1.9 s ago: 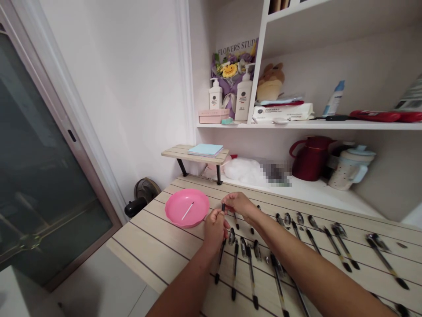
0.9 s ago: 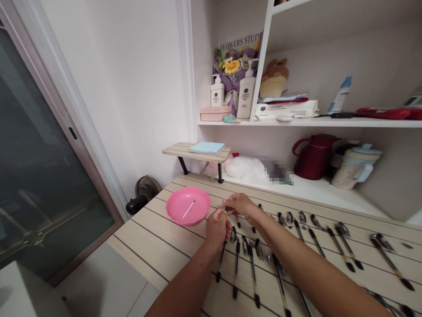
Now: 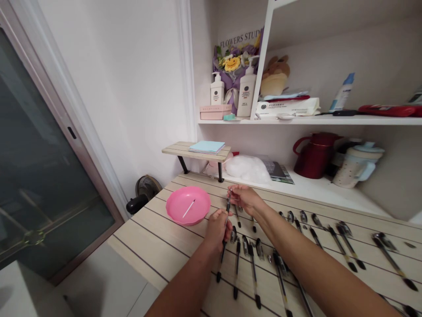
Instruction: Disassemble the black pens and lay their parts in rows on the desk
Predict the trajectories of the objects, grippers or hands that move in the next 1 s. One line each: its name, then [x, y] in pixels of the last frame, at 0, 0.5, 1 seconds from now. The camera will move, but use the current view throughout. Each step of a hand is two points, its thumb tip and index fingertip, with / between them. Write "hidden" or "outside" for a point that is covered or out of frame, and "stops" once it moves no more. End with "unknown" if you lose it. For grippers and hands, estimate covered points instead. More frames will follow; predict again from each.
black pen with clear barrel: [227, 220] [222, 214] [221, 209]
left hand: [228, 213]/[232, 216] [223, 209]/[226, 211] [222, 207]/[223, 209]
right hand: [230, 190]/[229, 190] [231, 192]/[231, 193] [224, 200]/[225, 198]

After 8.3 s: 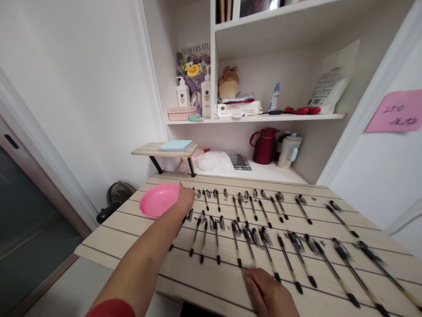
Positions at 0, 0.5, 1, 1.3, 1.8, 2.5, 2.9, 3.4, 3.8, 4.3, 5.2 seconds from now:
thin white pen refill: hidden [185, 181] [173, 190] [163, 198] [164, 194] [168, 196] stops
black pen with clear barrel: [390, 276] [390, 276] [390, 276] [390, 276] [390, 276] [392, 272] [395, 272] [366, 275] [353, 274] stops
small metal pen tip: hidden hidden hidden hidden hidden hidden hidden [362, 239] [362, 239] [371, 231] [371, 233]
left hand: [191, 199]/[192, 200] [180, 188]/[183, 185] [169, 203]/[167, 208] [170, 210]/[167, 216] [168, 203]/[166, 201] [366, 304]/[371, 305] [399, 313]/[405, 313] [352, 247]/[352, 252] [351, 255]/[353, 260] [350, 258]/[351, 262] [356, 259]/[357, 264]
right hand: [250, 281]/[243, 282] [250, 281]/[242, 283] [249, 281]/[242, 283] [251, 278]/[242, 280] [276, 277]/[265, 277] [402, 285]/[407, 296] [406, 287]/[410, 299] [391, 278]/[388, 293] [356, 236]/[356, 238] [367, 232]/[367, 238] [365, 234]/[357, 233]

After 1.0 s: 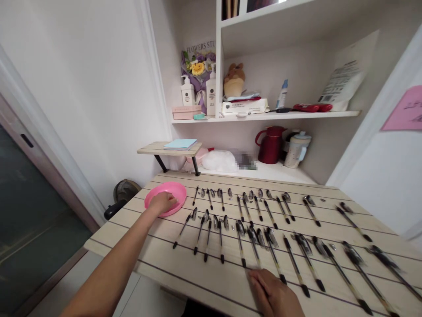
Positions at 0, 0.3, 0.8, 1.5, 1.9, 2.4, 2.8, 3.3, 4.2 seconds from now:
thin white pen refill: [177, 189] [168, 196] [169, 193] [172, 194] stops
black pen with clear barrel: [400, 275] [400, 275] [400, 275] [409, 279] [413, 279] [380, 280] [365, 279] stops
small metal pen tip: hidden hidden hidden hidden hidden [376, 243] [376, 243] [386, 235] [387, 237]
left hand: [174, 201]/[171, 206] [175, 208]/[172, 214] [172, 201]/[170, 199] [379, 311]/[384, 313] outside [365, 251]/[365, 256] [364, 260]/[365, 265] [363, 262]/[363, 267] [368, 264]/[370, 269]
right hand: [254, 281]/[247, 283] [256, 278]/[247, 280] [282, 278]/[270, 278] [420, 293]/outside outside [408, 286]/[404, 301] [369, 240]/[369, 241] [381, 235]/[382, 242] [379, 238]/[371, 237]

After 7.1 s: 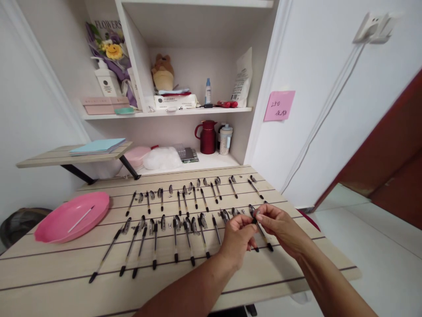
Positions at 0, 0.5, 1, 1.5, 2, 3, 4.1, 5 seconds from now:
black pen with clear barrel: [249, 230] [249, 228] [248, 229] [248, 229] [247, 228] [247, 226] [226, 221] [220, 228]
clear and black pen cap: [267, 203] [267, 203] [267, 203] [267, 203] [268, 204] [257, 211] [221, 198] [225, 219]
left hand: [257, 227]/[255, 226] [257, 227]/[254, 226] [258, 227]/[253, 226] [256, 229]/[253, 227] [254, 229]/[251, 227] [256, 226]/[253, 221] [225, 208]/[222, 207] [226, 233]/[228, 224]
right hand: [258, 216]/[258, 216] [258, 213]/[255, 213] [258, 214]/[257, 217] [257, 216]/[258, 218] [268, 206]/[274, 210] [252, 214]/[254, 218] [226, 236]/[233, 249] [228, 209]/[229, 211]

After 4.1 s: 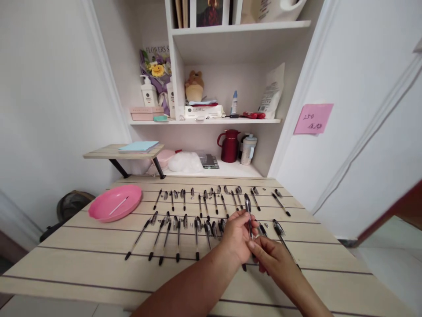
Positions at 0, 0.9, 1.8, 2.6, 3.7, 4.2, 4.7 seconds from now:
black pen with clear barrel: [251, 227] [245, 233] [235, 234] [203, 218] [120, 207] [124, 204] [134, 199]
clear and black pen cap: [248, 203] [251, 223] [241, 223] [197, 202] [126, 199] hidden hidden
left hand: [250, 215]/[246, 213] [251, 238]/[253, 231] [236, 242]/[242, 234] [198, 218]/[198, 212] [129, 200]/[124, 203] unknown
right hand: [251, 242]/[257, 257] [255, 215]/[255, 218] [244, 221]/[240, 219] [246, 223]/[244, 218] unknown

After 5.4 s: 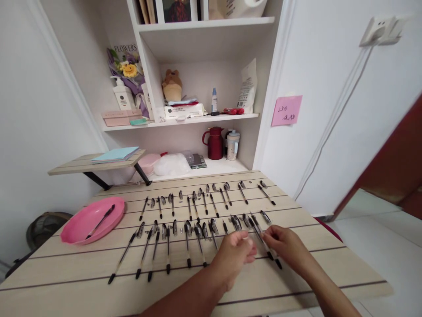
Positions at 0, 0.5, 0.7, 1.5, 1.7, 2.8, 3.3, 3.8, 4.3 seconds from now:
black pen with clear barrel: [267, 246] [255, 255] [253, 255] [241, 238] stops
small metal pen tip: hidden [254, 216] [251, 214] [252, 213] [251, 218] [250, 222] [249, 222] [248, 224] [251, 221]
left hand: [254, 242]/[252, 237] [251, 237]/[252, 240] [251, 238]/[253, 241] [247, 232]/[252, 236] [248, 233]/[253, 237] [248, 237]/[253, 241] stops
right hand: [262, 235]/[270, 246] [263, 214]/[263, 217] [257, 215]/[253, 214] [253, 213]/[252, 209] [251, 218]/[248, 212] [253, 222]/[246, 207] [250, 221]/[248, 223] [250, 222]/[248, 222] [251, 223]/[247, 219]

